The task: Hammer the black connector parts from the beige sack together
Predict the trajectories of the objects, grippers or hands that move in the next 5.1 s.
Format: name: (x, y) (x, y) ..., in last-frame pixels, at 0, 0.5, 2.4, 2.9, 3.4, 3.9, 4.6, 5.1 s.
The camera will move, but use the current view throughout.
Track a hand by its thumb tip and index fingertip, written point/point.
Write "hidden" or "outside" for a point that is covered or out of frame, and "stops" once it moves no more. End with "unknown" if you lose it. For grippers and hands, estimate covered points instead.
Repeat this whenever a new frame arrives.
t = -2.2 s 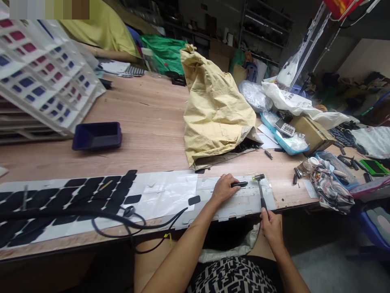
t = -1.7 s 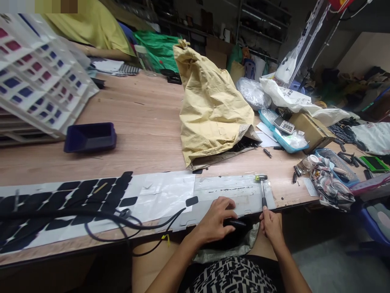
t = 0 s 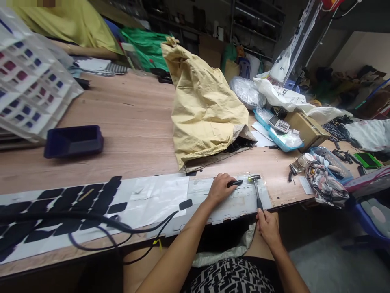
small hammer with black handle: (258, 198) (254, 196) hidden hidden (263, 197) (251, 199) (244, 201) (261, 201)
black connector part: hidden hidden hidden hidden (229, 184) (231, 185) (230, 184) (232, 197)
left hand: (236, 186)/(238, 183) (236, 185)/(238, 182) (213, 139)/(212, 135) (220, 152)/(216, 151) (227, 187)/(229, 182) (232, 187)/(233, 183) (232, 186)/(234, 183) (232, 200)/(235, 196)

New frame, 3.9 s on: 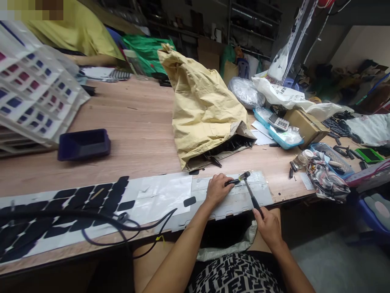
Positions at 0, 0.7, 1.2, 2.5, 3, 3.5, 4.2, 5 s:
small hammer with black handle: (252, 195) (246, 197) (262, 196) (261, 195) (252, 195) (245, 198) (262, 195) (262, 195)
black connector part: (232, 182) (232, 181) (234, 193) hidden hidden hidden hidden hidden
black connector part: hidden hidden hidden (233, 183) (233, 182) (232, 181) (235, 214) hidden
left hand: (233, 184)/(234, 180) (233, 183)/(235, 180) (234, 196)/(237, 192) (236, 186)/(236, 182) (235, 185)/(235, 182) (235, 184)/(236, 182) (237, 218)/(238, 213) (209, 156)/(206, 161)
right hand: (256, 209)/(256, 215) (249, 210)/(251, 216) (261, 202)/(259, 214) (260, 203)/(258, 214) (253, 211)/(252, 214) (249, 212)/(249, 217) (260, 203)/(258, 215) (260, 204)/(259, 216)

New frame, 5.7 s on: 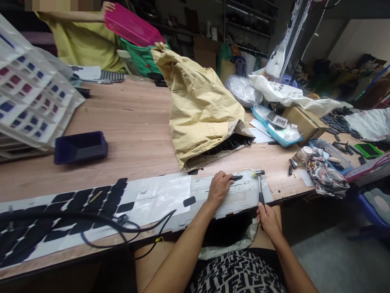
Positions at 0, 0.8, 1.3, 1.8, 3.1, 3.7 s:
small hammer with black handle: (261, 193) (248, 192) (249, 192) (263, 193) (262, 192) (249, 192)
black connector part: (235, 178) (232, 178) (233, 178) (237, 204) hidden hidden
left hand: (232, 180)/(234, 176) (232, 180)/(233, 177) (232, 180)/(233, 178) (234, 205)/(236, 202) (227, 184)/(226, 180) (231, 182)/(231, 178)
right hand: (258, 202)/(258, 213) (249, 205)/(251, 213) (250, 204)/(254, 215) (261, 198)/(258, 212) (260, 199)/(258, 212) (252, 207)/(252, 213)

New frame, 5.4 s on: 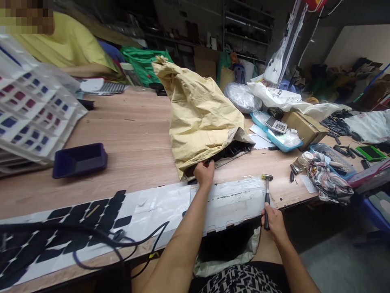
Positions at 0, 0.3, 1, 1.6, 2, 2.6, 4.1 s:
small hammer with black handle: hidden hidden (266, 199) (249, 202) (244, 204) (263, 198) (262, 197)
black connector part: hidden hidden (233, 188) (230, 189) (232, 187) (230, 220) hidden
left hand: (212, 160)/(210, 162) (212, 158)/(204, 164) (232, 191)/(231, 189) (232, 190)/(231, 187) (232, 190)/(231, 188) (231, 219)/(231, 215) (221, 175)/(218, 173)

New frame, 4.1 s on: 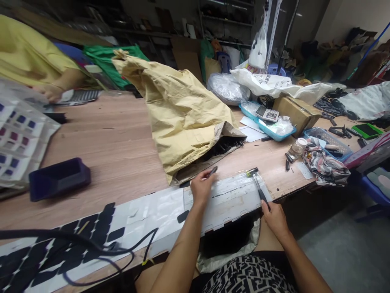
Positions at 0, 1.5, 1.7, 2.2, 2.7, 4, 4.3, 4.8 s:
small hammer with black handle: (259, 189) (254, 188) (256, 186) (256, 184) (256, 183) (240, 187) (233, 192) (256, 170)
black connector part: (211, 173) (223, 184) (228, 217) hidden hidden hidden hidden hidden
left hand: (214, 172)/(212, 170) (226, 188)/(226, 184) (228, 216)/(230, 211) (214, 165)/(211, 163) (206, 155)/(206, 156) (220, 182)/(219, 179) stops
right hand: (263, 200)/(263, 212) (258, 199)/(261, 211) (260, 195)/(260, 208) (260, 194)/(260, 207) (260, 193)/(260, 207) (248, 200)/(252, 206) (243, 203)/(248, 208) (256, 179)/(257, 189)

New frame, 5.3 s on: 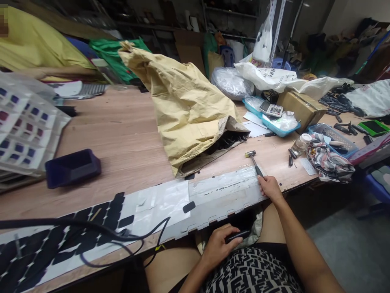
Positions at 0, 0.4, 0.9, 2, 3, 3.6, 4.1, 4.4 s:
small hammer with black handle: (257, 168) (256, 167) (257, 167) (262, 179) (240, 181) (258, 168) stops
black connector part: hidden hidden hidden (230, 173) (228, 174) (233, 198) hidden hidden
left hand: (240, 236)/(240, 234) (243, 230)/(245, 219) (231, 137)/(237, 140) (231, 175)/(232, 172) (231, 175)/(232, 173) (236, 200)/(237, 195) (236, 177)/(236, 172) (226, 141)/(226, 135)
right hand: (258, 176)/(259, 184) (257, 176)/(259, 184) (258, 176)/(259, 185) (262, 189)/(260, 182) (249, 189)/(244, 179) (260, 171)/(258, 168) stops

